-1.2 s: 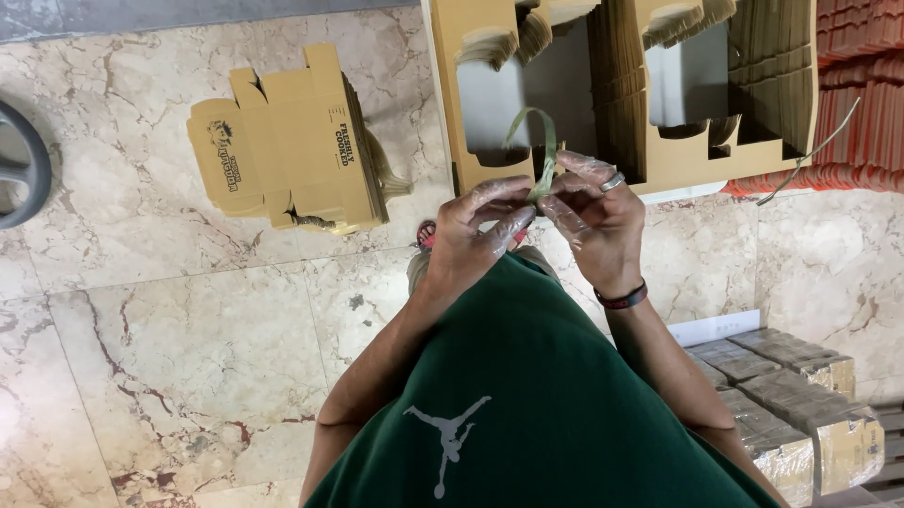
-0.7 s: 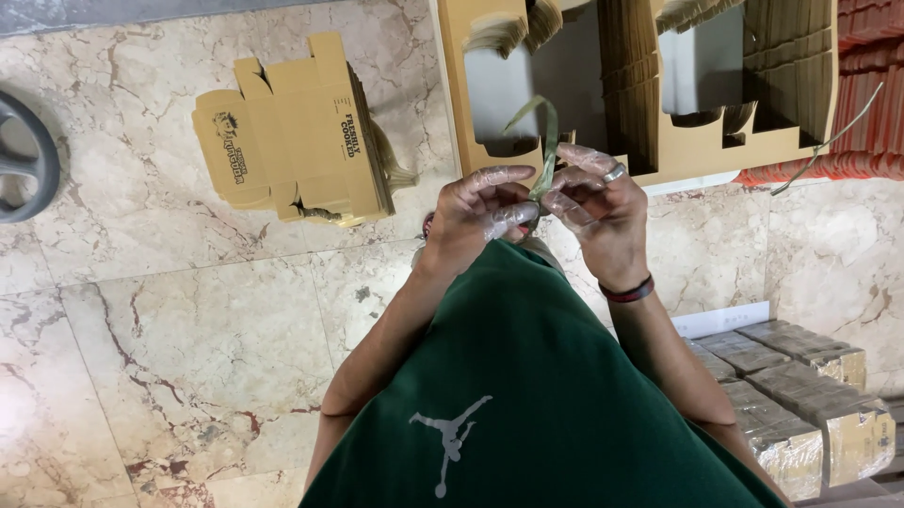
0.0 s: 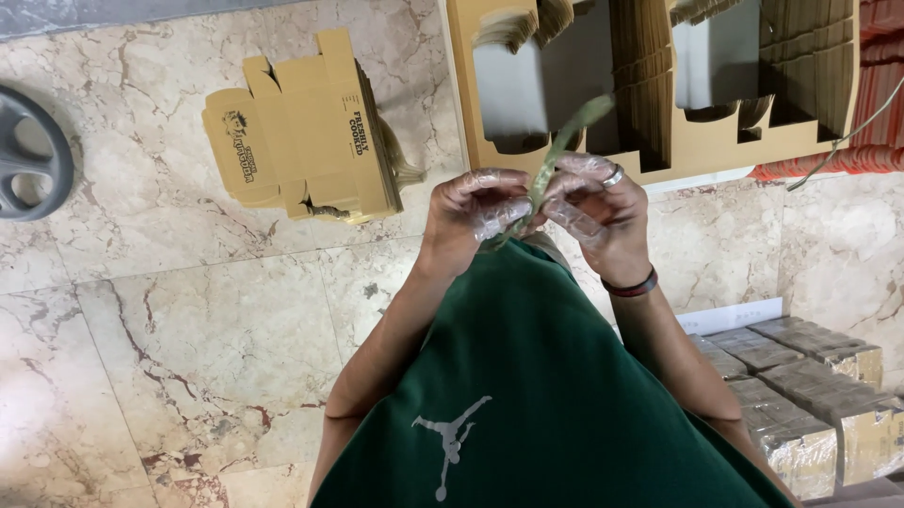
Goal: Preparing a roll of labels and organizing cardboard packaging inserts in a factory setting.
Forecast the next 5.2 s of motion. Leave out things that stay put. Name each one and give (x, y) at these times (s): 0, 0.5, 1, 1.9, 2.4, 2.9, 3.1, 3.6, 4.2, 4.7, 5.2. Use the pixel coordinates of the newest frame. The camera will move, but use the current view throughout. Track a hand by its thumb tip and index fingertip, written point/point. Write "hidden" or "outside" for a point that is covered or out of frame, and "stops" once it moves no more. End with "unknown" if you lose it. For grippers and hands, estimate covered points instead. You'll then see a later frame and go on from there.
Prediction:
green plastic tie strip: (545, 169) (509, 174) (544, 220) (522, 249) (544, 184) (553, 177) (553, 178) (564, 162) (633, 145) (683, 137) (650, 138)
left hand: (540, 212)/(534, 177) (532, 215)/(527, 195) (527, 207)/(524, 177) (507, 207)/(505, 202) (523, 219)/(518, 180) (519, 220)/(513, 182) (528, 215)/(521, 176) (539, 196)/(531, 161) (600, 182)/(596, 151) (652, 168)/(650, 139) (626, 174)/(621, 140)
right hand: (545, 207)/(557, 158) (530, 215)/(538, 164) (521, 201)/(525, 186) (503, 201)/(510, 166) (522, 207)/(534, 156) (536, 199)/(542, 146) (534, 200)/(538, 149) (544, 203)/(558, 161) (609, 179)/(624, 134) (663, 163)/(682, 120) (633, 164)/(641, 124)

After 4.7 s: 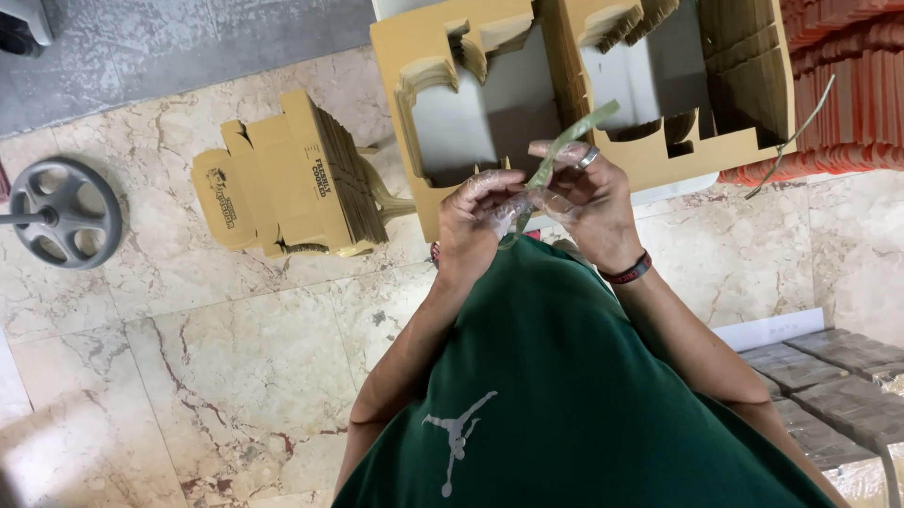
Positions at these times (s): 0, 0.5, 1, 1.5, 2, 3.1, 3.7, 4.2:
green plastic tie strip: (545, 167) (511, 170) (478, 171) (452, 186) (430, 180) (445, 188) (523, 170) (566, 153)
left hand: (527, 196)/(519, 170) (499, 204)/(490, 173) (469, 223)/(459, 174) (447, 221)/(439, 184) (426, 219)/(420, 169) (440, 225)/(431, 170) (507, 203)/(498, 157) (506, 177)/(498, 139)
right hand: (529, 191)/(536, 152) (497, 195)/(498, 158) (472, 201)/(472, 175) (448, 217)/(457, 175) (440, 210)/(434, 172) (456, 212)/(465, 172) (524, 193)/(537, 165) (597, 172)/(606, 142)

